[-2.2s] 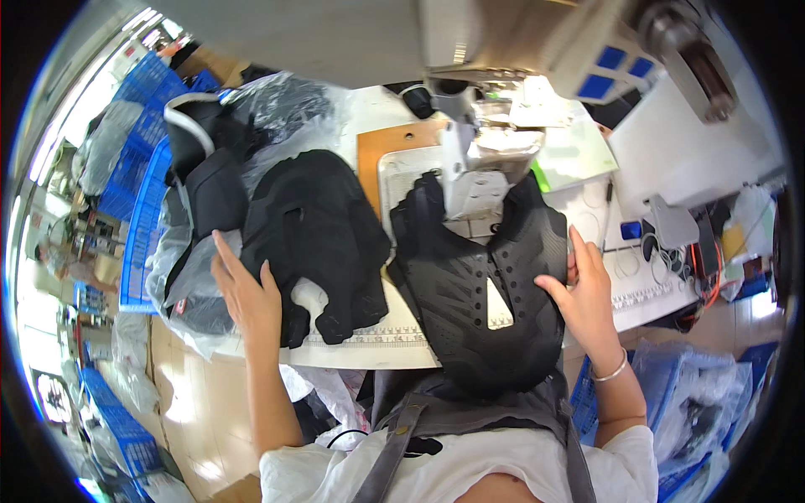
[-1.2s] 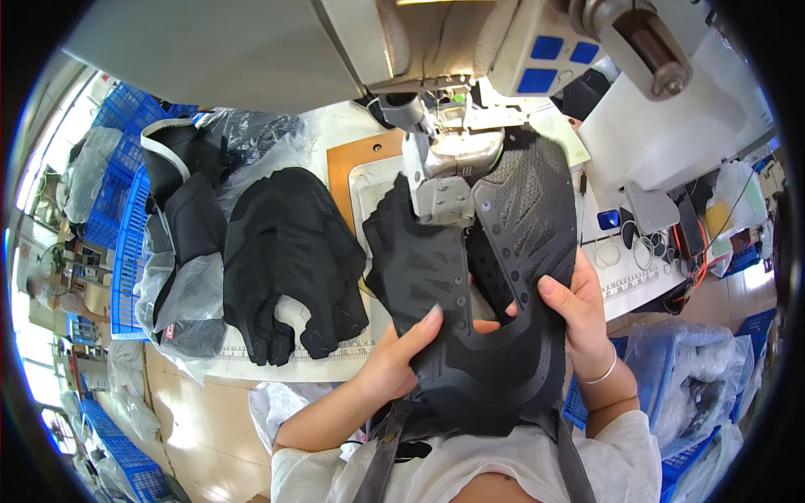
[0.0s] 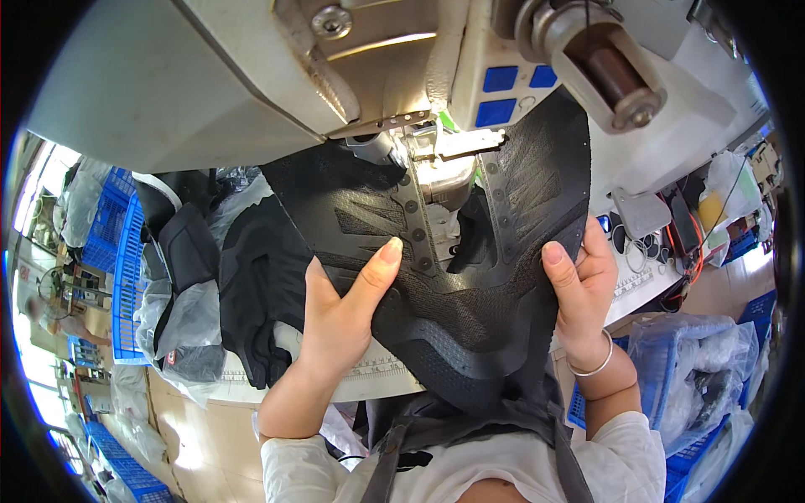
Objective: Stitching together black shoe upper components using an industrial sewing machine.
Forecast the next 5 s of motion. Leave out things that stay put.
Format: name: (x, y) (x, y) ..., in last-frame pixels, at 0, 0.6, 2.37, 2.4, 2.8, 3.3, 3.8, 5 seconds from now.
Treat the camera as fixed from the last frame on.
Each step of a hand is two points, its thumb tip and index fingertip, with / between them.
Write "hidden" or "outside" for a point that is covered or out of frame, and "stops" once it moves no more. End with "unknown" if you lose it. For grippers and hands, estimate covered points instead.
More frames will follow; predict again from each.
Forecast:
black shoe upper: (447, 287) (454, 266) (441, 211) (441, 210) (440, 211) (429, 220) (442, 214) (451, 220)
left hand: (392, 248)/(397, 228) (392, 220)/(404, 218) (383, 325)/(404, 333) (415, 361)/(424, 345) (500, 325)/(484, 294) (435, 236)/(444, 244) (417, 228)/(425, 236) (427, 238)/(451, 296)
right hand: (551, 247)/(553, 200) (553, 215)/(548, 174) (541, 184)/(520, 172) (543, 189)/(519, 181) (549, 221)/(532, 259) (594, 216)/(581, 197) (536, 161)/(523, 143) (537, 189)/(523, 165)

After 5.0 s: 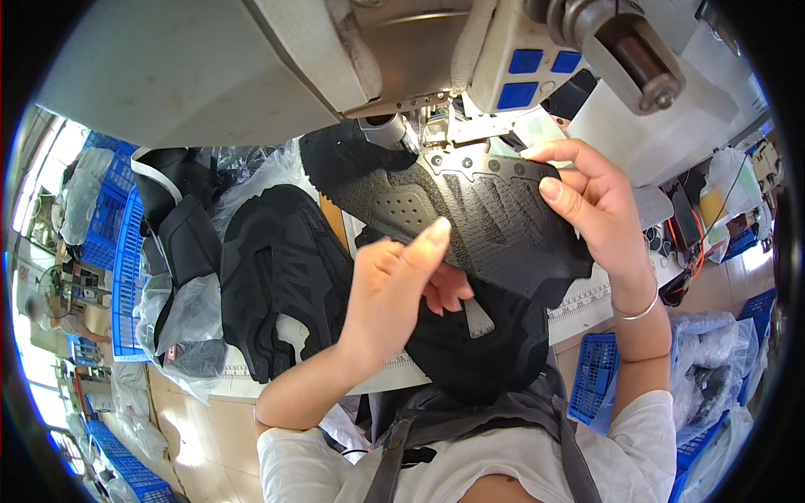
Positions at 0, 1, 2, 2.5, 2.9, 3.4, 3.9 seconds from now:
black shoe upper: (459, 207) (421, 227) (389, 214) (380, 201) (368, 191) (349, 189) (193, 229)
left hand: (437, 224)/(461, 284) (415, 276)/(433, 269) (366, 221)/(378, 222) (362, 196)/(374, 193) (357, 170)/(366, 168) (338, 123)/(343, 114) (160, 280)/(163, 251)
right hand: (546, 177)/(531, 153) (561, 214)/(548, 196) (572, 193)/(545, 178) (557, 167)/(534, 156) (549, 152)/(528, 144) (528, 133)/(508, 139) (517, 284)/(531, 220)

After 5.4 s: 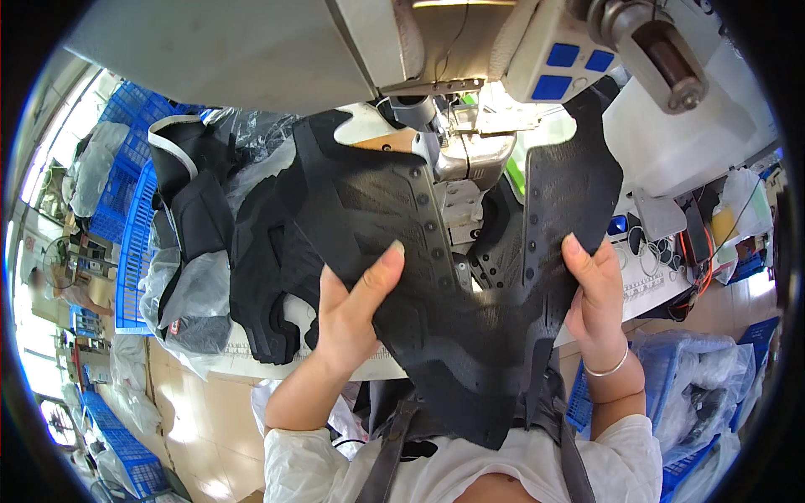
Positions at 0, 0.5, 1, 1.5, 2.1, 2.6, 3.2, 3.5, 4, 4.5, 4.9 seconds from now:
black shoe upper: (465, 302) (477, 268) (481, 265) (480, 248) (479, 221) (475, 188) (472, 186) (474, 189) (465, 198) (476, 197) (473, 195)
left hand: (391, 254)/(403, 223) (410, 210)/(422, 189) (412, 202)/(419, 190) (419, 184)/(429, 180) (405, 146)/(411, 132) (386, 113)/(402, 100) (354, 236)/(385, 263) (462, 332)/(468, 314) (459, 218)/(470, 203) (448, 207)/(453, 213) (438, 193)/(448, 199)
right hand: (573, 240)/(556, 211) (572, 236)/(557, 187) (566, 262)/(567, 200) (570, 237)/(563, 194) (564, 194)/(551, 156) (557, 161)/(538, 125) (564, 186)/(544, 191) (556, 213)/(534, 256) (526, 329)/(506, 328) (580, 158)/(566, 132) (574, 156)/(559, 134)

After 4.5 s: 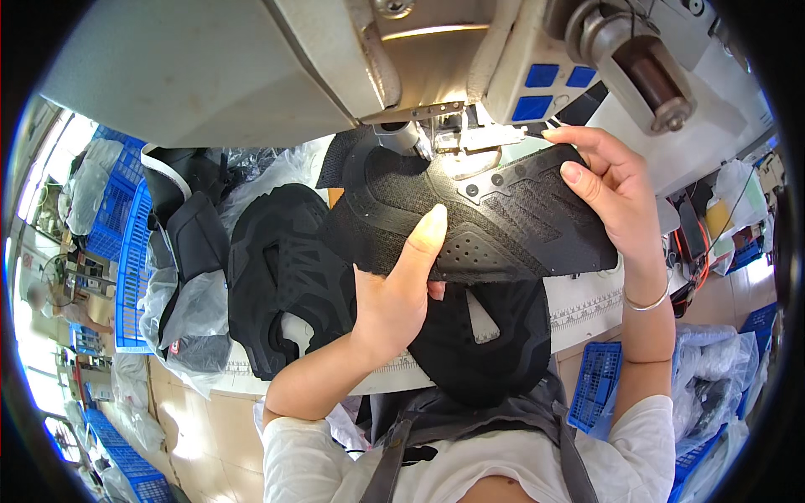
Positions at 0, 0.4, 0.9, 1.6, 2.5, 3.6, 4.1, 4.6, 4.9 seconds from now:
black shoe upper: (463, 211) (462, 209) (466, 204) (466, 212) (448, 239) (409, 219) (393, 206) (377, 195) (369, 190)
left hand: (435, 223)/(441, 228) (425, 210)/(435, 215) (425, 201)/(426, 206) (394, 189)/(425, 229) (441, 285)/(461, 279) (370, 224)/(384, 224) (368, 190)/(376, 189) (363, 170)/(375, 168) (330, 141)/(341, 127)
right hand: (566, 166)/(551, 140) (561, 163)/(545, 142) (556, 162)/(542, 141) (562, 193)/(543, 161) (589, 229)/(598, 183) (584, 219)/(564, 208) (577, 188)/(559, 175) (572, 173)/(554, 155) (561, 157)/(544, 139)

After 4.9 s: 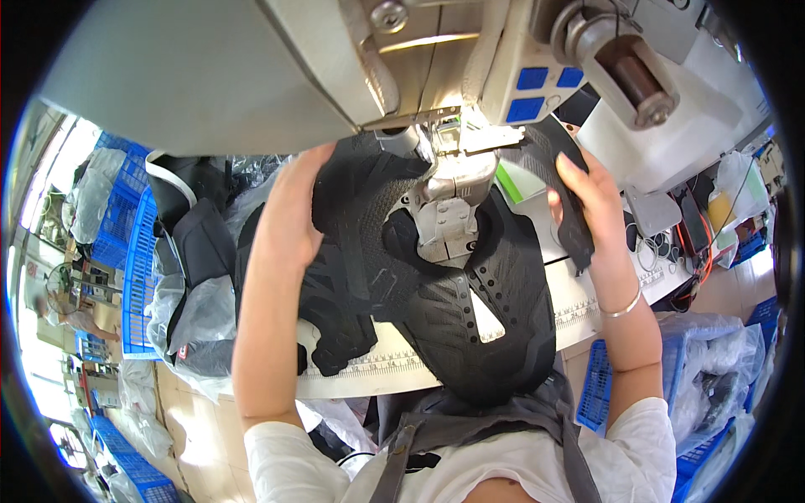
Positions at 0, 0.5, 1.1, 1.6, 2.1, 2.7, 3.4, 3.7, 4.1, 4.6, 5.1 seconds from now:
black shoe upper: (371, 195) (219, 212) (279, 272) stops
black shoe upper: (478, 302) (478, 302) (478, 302) (476, 303) (472, 309) (466, 282) (459, 290) (454, 284) (462, 272) (464, 251) (465, 230)
left hand: (330, 146)/(340, 132) (217, 230)/(214, 205) (371, 342)/(371, 340) (458, 379)/(444, 380) (419, 287)/(441, 266) (405, 243)/(405, 218) (414, 257)/(412, 226) (408, 242)/(410, 220) (415, 229)/(420, 212) (407, 198)/(419, 188) (399, 169)/(402, 145)
right hand: (562, 156)/(545, 138) (548, 240)/(537, 219) (530, 291)/(552, 237) (530, 310)/(534, 285) (565, 251)/(554, 222) (568, 243)/(563, 192) (560, 275)/(557, 229) (561, 261)/(555, 223) (569, 242)/(561, 205) (569, 213)/(556, 183) (564, 179)/(549, 147)

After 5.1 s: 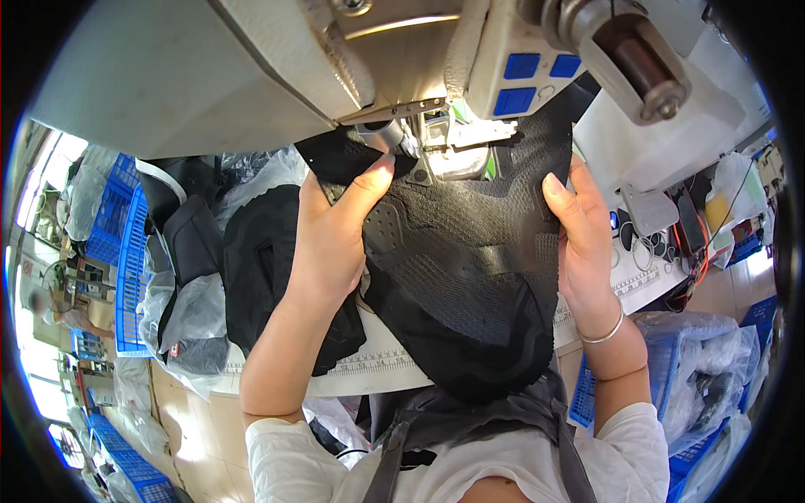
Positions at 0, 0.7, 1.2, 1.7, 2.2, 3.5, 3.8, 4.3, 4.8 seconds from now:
black shoe upper: (455, 226) (456, 201) (451, 202) (452, 202) (447, 211) (449, 205) (448, 205) (457, 220) (440, 238)
left hand: (385, 165)/(390, 141) (369, 139)/(380, 113) (310, 136)/(337, 161) (454, 369)/(454, 328) (436, 237)/(448, 208) (414, 192)/(417, 202) (399, 180)/(411, 201) (421, 209)/(450, 240) (434, 284)/(451, 276)
right hand: (556, 175)/(541, 143) (547, 147)/(529, 115) (548, 159)/(531, 131) (536, 219)/(524, 215) (524, 352)/(511, 339) (550, 153)/(533, 139) (549, 161)/(533, 144) (550, 199)/(536, 173) (626, 261)/(643, 207)

